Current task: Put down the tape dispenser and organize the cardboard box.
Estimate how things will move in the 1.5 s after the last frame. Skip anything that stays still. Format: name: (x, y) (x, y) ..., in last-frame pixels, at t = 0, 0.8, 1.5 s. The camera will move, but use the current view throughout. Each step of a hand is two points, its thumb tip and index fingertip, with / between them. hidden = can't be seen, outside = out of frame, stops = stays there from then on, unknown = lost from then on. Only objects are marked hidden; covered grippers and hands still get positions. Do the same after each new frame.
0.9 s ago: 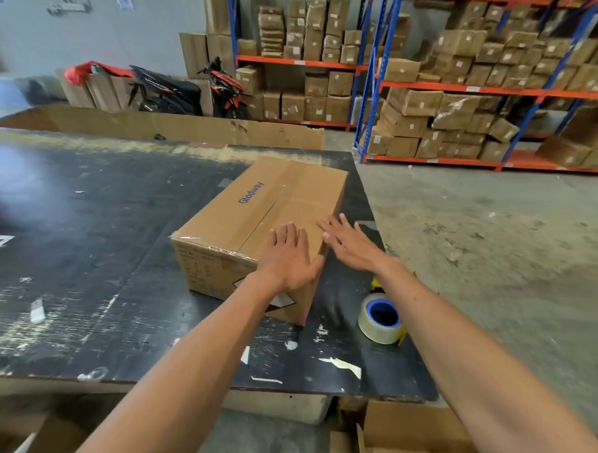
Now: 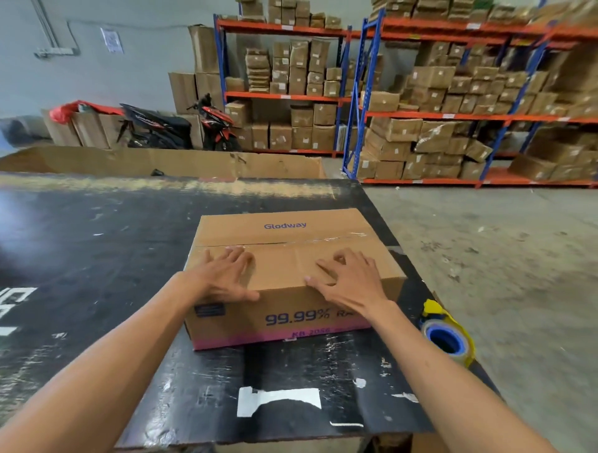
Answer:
left hand: (263, 294)/(252, 250) (278, 285)/(274, 248) (280, 286)/(274, 249)
right hand: (310, 275)/(320, 258) (336, 280)/(348, 253) (339, 280)/(349, 252)

